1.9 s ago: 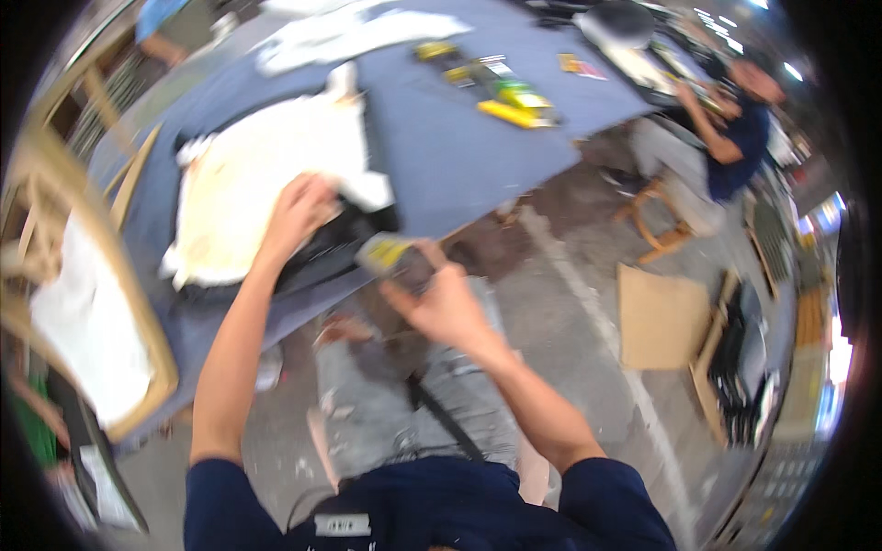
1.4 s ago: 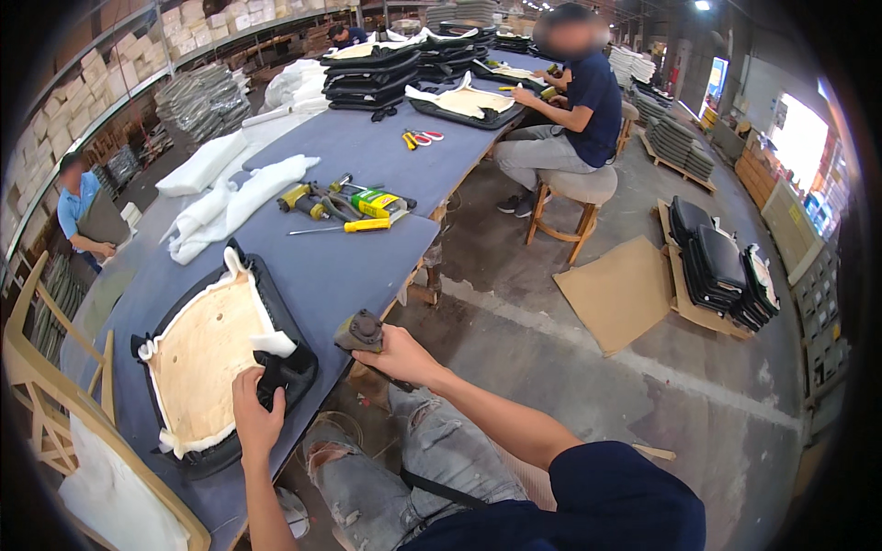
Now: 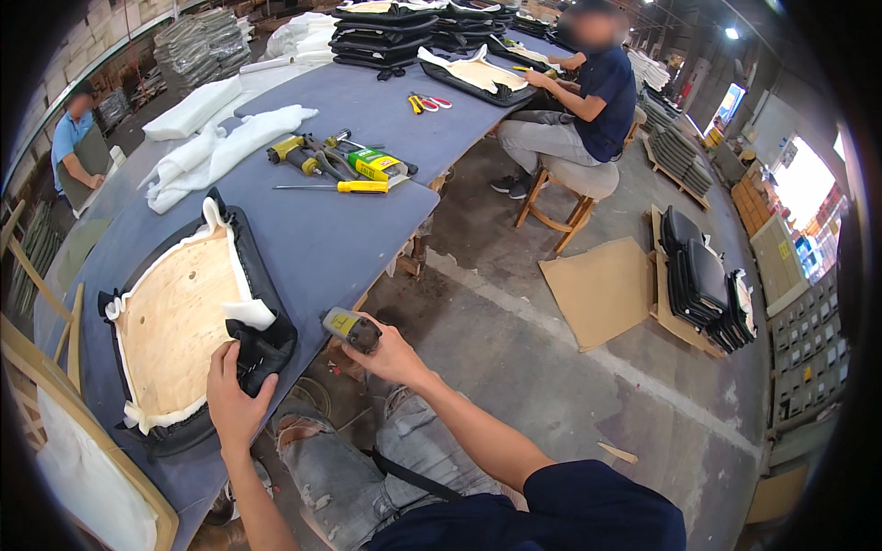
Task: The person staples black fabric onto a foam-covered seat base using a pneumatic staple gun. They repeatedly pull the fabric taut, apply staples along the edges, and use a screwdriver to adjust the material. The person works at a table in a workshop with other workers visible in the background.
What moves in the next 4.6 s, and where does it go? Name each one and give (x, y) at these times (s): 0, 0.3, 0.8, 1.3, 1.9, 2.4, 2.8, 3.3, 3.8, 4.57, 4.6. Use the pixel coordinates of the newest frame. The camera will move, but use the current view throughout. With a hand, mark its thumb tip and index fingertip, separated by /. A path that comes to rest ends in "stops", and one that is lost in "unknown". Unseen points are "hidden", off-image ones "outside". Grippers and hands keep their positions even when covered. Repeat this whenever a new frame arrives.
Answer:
wooden seat base with black cover: (193, 328) (192, 326) (177, 334) (175, 342) (177, 345) (177, 345) (177, 345) (182, 354) (185, 337) stops
grey and yellow pneumatic staple gun: (351, 329) (353, 331) (350, 329) (307, 263) (316, 271) stops
long yellow-handled screwdriver: (340, 186) (340, 186) (340, 186) (340, 186) (340, 186) (363, 195) (430, 308) (376, 367) (348, 349) (363, 389) (363, 388)
left hand: (270, 380)/(236, 343) (269, 380)/(237, 344) (256, 379)/(228, 351) (191, 412)/(175, 403) (193, 407)/(178, 400) (191, 415)/(174, 406) (233, 366)/(208, 352) (261, 360)/(245, 351) (251, 370)/(237, 360) (249, 386)/(236, 371) (251, 389)/(237, 374)
right hand: (345, 347)/(346, 314) (347, 346)/(346, 314) (352, 345)/(353, 312) (321, 268)/(307, 243) (383, 176)/(380, 160) (408, 185)/(407, 181) (457, 324)/(454, 313) (430, 368)/(420, 342) (387, 352)/(382, 335) (398, 399)/(389, 375) (401, 398)/(392, 374)

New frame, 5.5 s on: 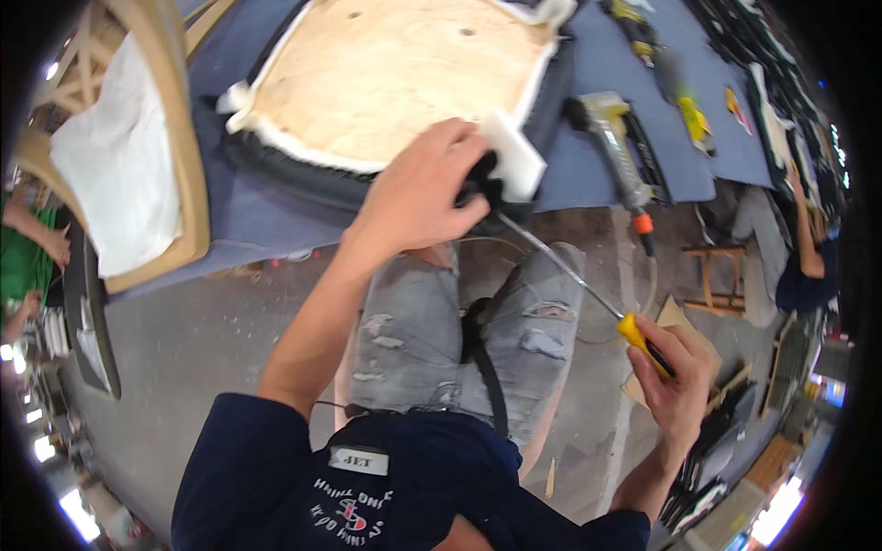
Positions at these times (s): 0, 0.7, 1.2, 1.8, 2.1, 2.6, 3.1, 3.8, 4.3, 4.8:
wooden seat base with black cover: (393, 85) (428, 77) (421, 69) (418, 70) (414, 69) (401, 75) (403, 73) (385, 82) (374, 96) (382, 113)
grey and yellow pneumatic staple gun: (616, 149) (616, 149) (616, 149) (616, 149) (616, 149) (616, 149) (616, 149) (610, 149) (619, 266) (521, 268)
long yellow-handled screwdriver: (611, 309) (574, 304) (545, 292) (534, 302) (496, 307) (515, 314) (699, 273) (670, 130) stops
left hand: (472, 194)/(480, 141) (449, 202)/(463, 167) (436, 184)/(450, 154) (437, 182)/(449, 154) (439, 183)/(451, 156) (449, 177)/(456, 140) (456, 173)/(462, 132) (476, 169)/(460, 154) (488, 178)/(479, 143) (491, 177)/(483, 150)
right hand: (626, 351)/(635, 318) (596, 340)/(595, 316) (567, 323)/(563, 300) (552, 338)/(562, 315) (535, 323)/(498, 335) (552, 333)/(512, 343) (729, 252)/(715, 236) (599, 150)/(619, 123) (598, 270)/(624, 239) (496, 294)/(527, 260)

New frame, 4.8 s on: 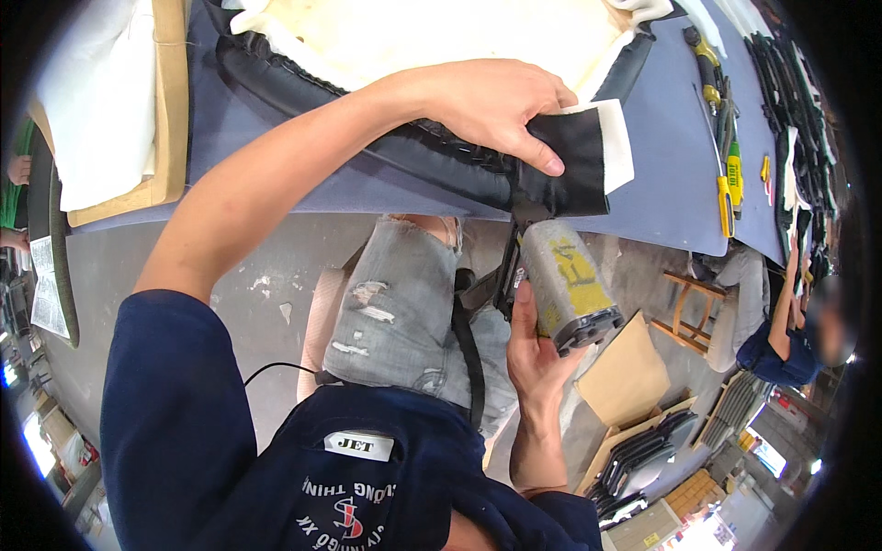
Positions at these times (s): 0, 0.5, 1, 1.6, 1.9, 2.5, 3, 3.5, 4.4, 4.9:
wooden seat base with black cover: (438, 48) (439, 33) (445, 10) (438, 38) (424, 26) (432, 23) (441, 32) (430, 37) (429, 27) (412, 30)
grey and yellow pneumatic staple gun: (554, 282) (563, 251) (584, 277) (567, 260) (575, 243) (598, 305) (571, 276) (562, 254) (592, 311) (533, 281)
left hand: (550, 168)/(545, 130) (562, 155)/(545, 124) (558, 151)/(544, 115) (533, 160)/(509, 132) (544, 156)/(525, 134) (521, 183)/(550, 119) (539, 171)/(531, 139) (543, 176)/(540, 143) (486, 200)/(476, 148) (478, 181)/(444, 141)
right hand: (512, 293)/(556, 268) (526, 254)/(545, 230) (552, 272)/(564, 245) (531, 268)/(559, 243) (536, 249)/(554, 221) (572, 293)/(590, 267) (532, 288)/(581, 256) (523, 263)/(565, 231) (564, 302)/(579, 275) (491, 297)/(542, 257)

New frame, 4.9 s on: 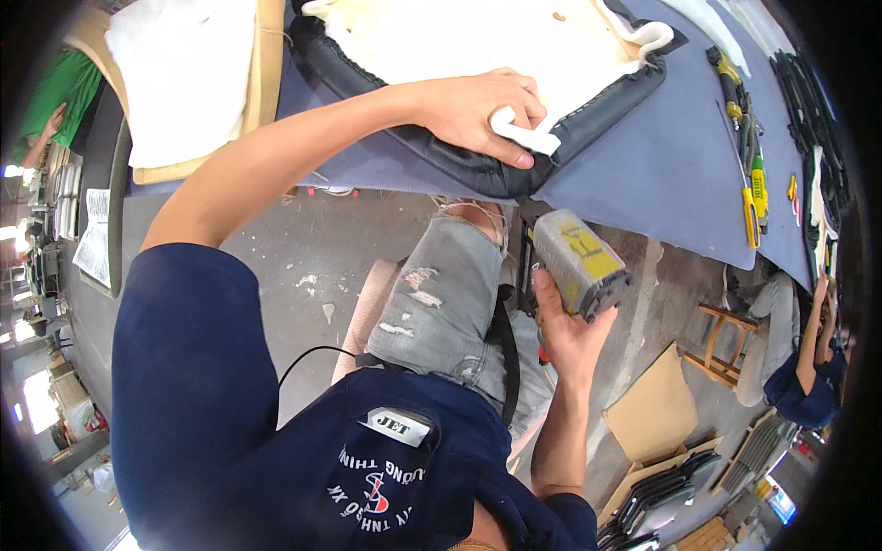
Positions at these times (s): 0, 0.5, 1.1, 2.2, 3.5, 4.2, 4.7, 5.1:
wooden seat base with black cover: (475, 48) (474, 60) (481, 43) (472, 66) (478, 42) (476, 31) (485, 19) (490, 30)
grey and yellow pneumatic staple gun: (571, 264) (542, 275) (556, 247) (547, 275) (558, 254) (561, 217) (576, 275) (561, 260)
left hand: (526, 174)/(499, 140) (525, 177)/(493, 148) (555, 41)/(543, 97) (519, 174)/(499, 144) (522, 151)/(500, 126) (528, 120)/(547, 105) (527, 155)/(497, 129) (523, 147)/(490, 129)
right hand: (534, 280)/(580, 248) (505, 282)/(549, 243) (524, 252)/(542, 227) (515, 292)/(552, 234) (523, 271)/(551, 226) (534, 230)/(543, 203) (544, 292)/(556, 271) (525, 278)/(553, 232)

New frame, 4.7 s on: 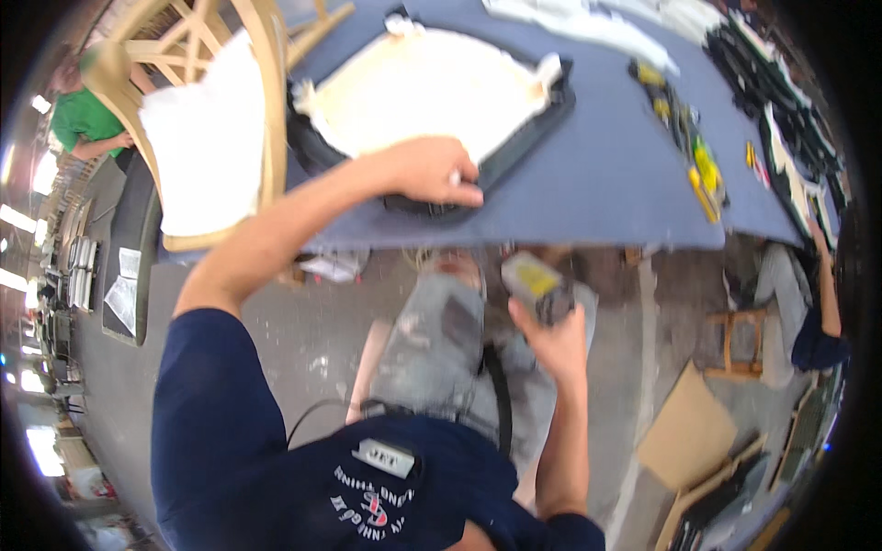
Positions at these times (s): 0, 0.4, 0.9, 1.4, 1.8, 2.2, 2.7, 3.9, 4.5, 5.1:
wooden seat base with black cover: (425, 103) (431, 113) (421, 131) (422, 123) (423, 118) (424, 126) (418, 115) (425, 147) (424, 136) (428, 128)
grey and yellow pneumatic staple gun: (536, 288) (522, 284) (507, 279) (510, 252) (512, 248) (518, 257) (511, 225) (497, 291) (521, 275) (510, 249)
left hand: (473, 200)/(449, 186) (469, 194)/(443, 187) (465, 198)/(444, 191) (475, 180)/(462, 172) (475, 189)/(458, 178) (468, 187)/(448, 182) (472, 178)/(458, 174) (467, 210)/(434, 204) (460, 204)/(444, 200) (451, 161)/(445, 160)
right hand: (510, 307)/(520, 291) (490, 298)/(508, 257) (480, 282)/(494, 234) (480, 254)/(487, 234) (487, 255)/(495, 235) (486, 263)/(500, 229) (486, 234)/(491, 219) (469, 297)/(482, 242) (485, 280)/(501, 253) (481, 257)/(488, 238)

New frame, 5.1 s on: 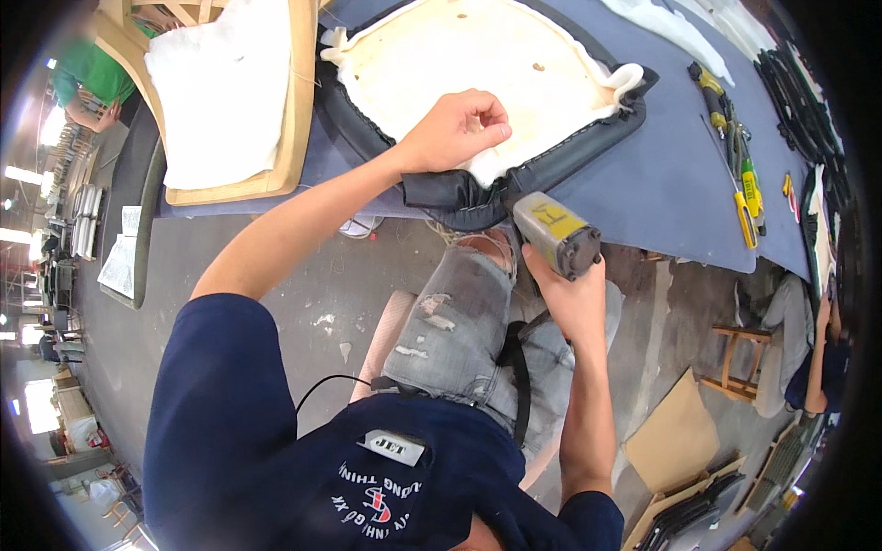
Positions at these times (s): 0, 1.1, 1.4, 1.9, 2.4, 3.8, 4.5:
wooden seat base with black cover: (480, 85) (480, 85) (480, 85) (480, 85) (480, 85) (471, 87) outside
grey and yellow pneumatic staple gun: (554, 236) (567, 225) (580, 216) (694, 193) (696, 176) (694, 203) (694, 203)
left hand: (509, 131)/(501, 128) (508, 131)/(501, 133) (513, 124)/(505, 125) (509, 130)/(501, 133) (483, 139)/(478, 140) (372, 135)/(380, 130) (241, 20)/(273, 14)
right hand: (531, 247)/(540, 225) (543, 237)/(550, 215) (562, 229)/(568, 208) (690, 207)/(700, 176) (684, 179)/(690, 154) (598, 115)/(606, 129) unknown

